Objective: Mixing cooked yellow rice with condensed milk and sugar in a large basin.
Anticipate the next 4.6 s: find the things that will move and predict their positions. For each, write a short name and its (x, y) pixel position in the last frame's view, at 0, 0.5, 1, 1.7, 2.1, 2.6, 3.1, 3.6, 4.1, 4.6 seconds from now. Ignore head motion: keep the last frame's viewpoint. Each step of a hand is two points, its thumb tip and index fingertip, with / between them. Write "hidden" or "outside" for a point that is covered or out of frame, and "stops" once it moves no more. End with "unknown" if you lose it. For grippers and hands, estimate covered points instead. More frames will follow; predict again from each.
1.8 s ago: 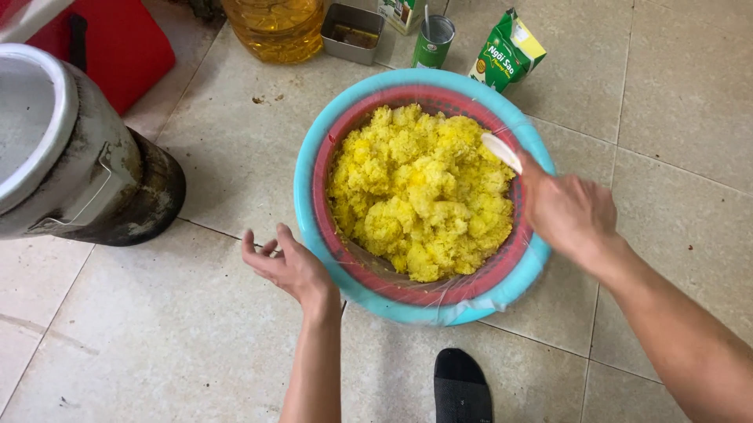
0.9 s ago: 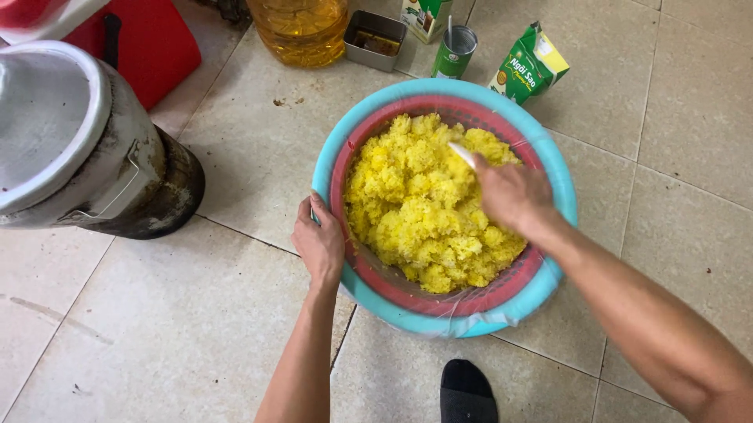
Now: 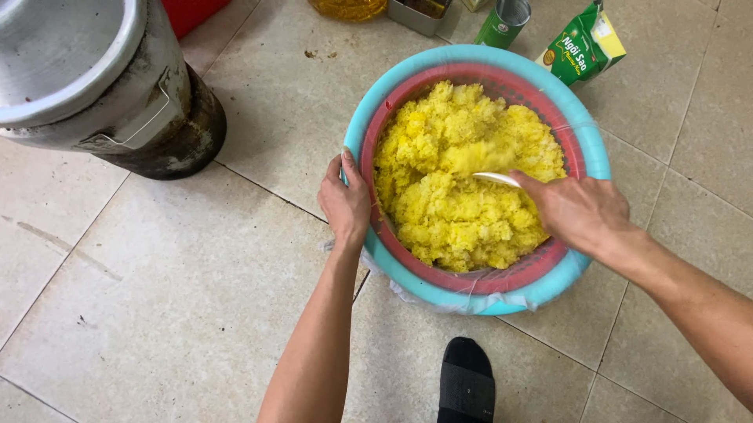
white plastic rice paddle: (499, 179) (459, 180) (433, 210) (378, 209) (433, 203) (435, 224) (426, 219) (415, 224) (431, 205) (426, 194)
left hand: (347, 152)/(346, 155) (345, 158)/(352, 166) (367, 213)/(393, 221) (314, 144)/(334, 173) (311, 147)/(328, 167) (307, 149)/(326, 166) (311, 149)/(329, 163) (313, 150)/(327, 159) stops
right hand: (554, 194)/(514, 168) (518, 194)/(475, 167) (460, 215)/(433, 207) (404, 211)/(376, 208) (472, 207)/(436, 198) (463, 220)/(433, 218) (439, 223)/(427, 216) (439, 234)/(419, 223) (450, 214)/(434, 197) (441, 205)/(429, 187)

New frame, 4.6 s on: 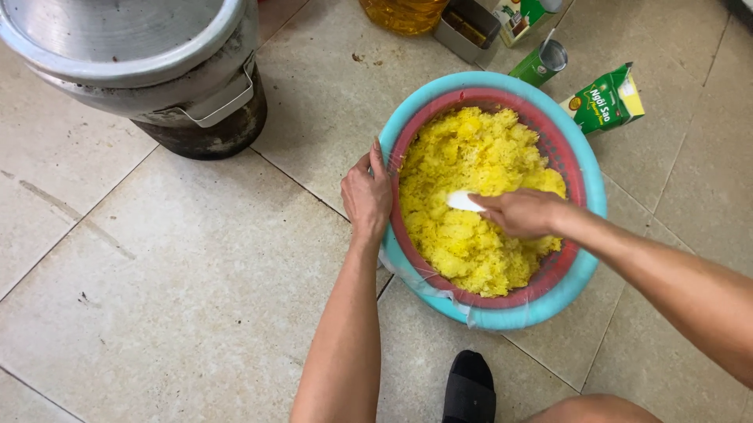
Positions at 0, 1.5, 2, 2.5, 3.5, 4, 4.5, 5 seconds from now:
white plastic rice paddle: (467, 202) (491, 228) (533, 260) (516, 225) (505, 194) (460, 284) (497, 232) (472, 295)
left hand: (379, 145)/(381, 152) (376, 177)/(377, 182) (389, 191)/(392, 198) (406, 245)/(406, 239) (427, 149)/(409, 173) (420, 154)/(406, 177) stops
right hand: (484, 215)/(469, 196) (525, 243)/(495, 221) (564, 276)/(538, 254) (541, 232)/(519, 223) (530, 208)/(512, 192) (478, 301)/(469, 289) (511, 243)/(506, 237) (499, 319)/(480, 297)

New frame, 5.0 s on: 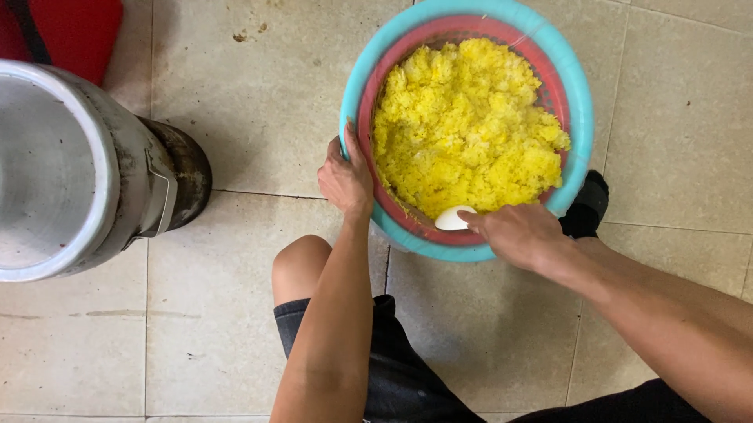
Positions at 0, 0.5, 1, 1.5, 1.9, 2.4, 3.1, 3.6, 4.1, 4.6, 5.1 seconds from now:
white plastic rice paddle: (456, 219) (435, 194) (438, 156) (452, 184) (449, 197) (450, 197) (442, 191) (392, 173) (418, 101) (444, 180) (421, 177)
left hand: (348, 127)/(346, 143) (350, 128)/(343, 139) (345, 135)/(338, 144) (343, 135)/(337, 142) (344, 134)/(337, 140) (344, 134)/(336, 143) (342, 140)/(333, 140) (336, 144)/(332, 138) (335, 147)/(332, 142) (333, 144)/(327, 139) (328, 146)/(326, 156)
right hand: (486, 231)/(464, 214) (464, 203)/(445, 188) (468, 173)/(454, 154) (476, 192)/(462, 171) (462, 210)/(454, 187) (466, 213)/(460, 188) (475, 201)/(447, 182) (427, 171)/(411, 168) (445, 111)/(426, 97) (466, 185)/(449, 175) (451, 179)/(425, 171)

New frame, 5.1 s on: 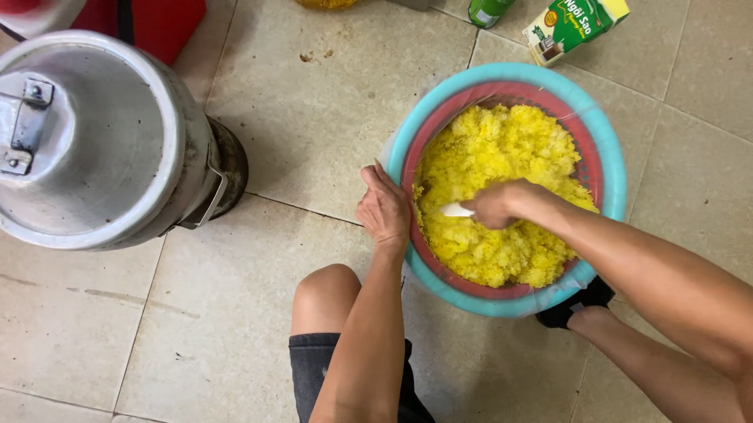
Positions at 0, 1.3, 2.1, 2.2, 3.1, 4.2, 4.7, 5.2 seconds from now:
white plastic rice paddle: (458, 210) (487, 125) (454, 189) (475, 186) (453, 147) (583, 132) (560, 146) (520, 143)
left hand: (382, 167)/(378, 176) (380, 161)/(378, 172) (379, 161)/(375, 169) (379, 160)/(375, 168) (376, 162)/(373, 170) (375, 161)/(372, 169) (418, 291)/(413, 286) (478, 305)/(459, 301)
right hand: (487, 218)/(461, 205) (505, 145)/(498, 128) (476, 205)/(458, 189) (501, 194)/(480, 186) (470, 173)/(453, 163) (610, 165)/(590, 131) (600, 141)/(585, 142) (552, 156)/(552, 142)

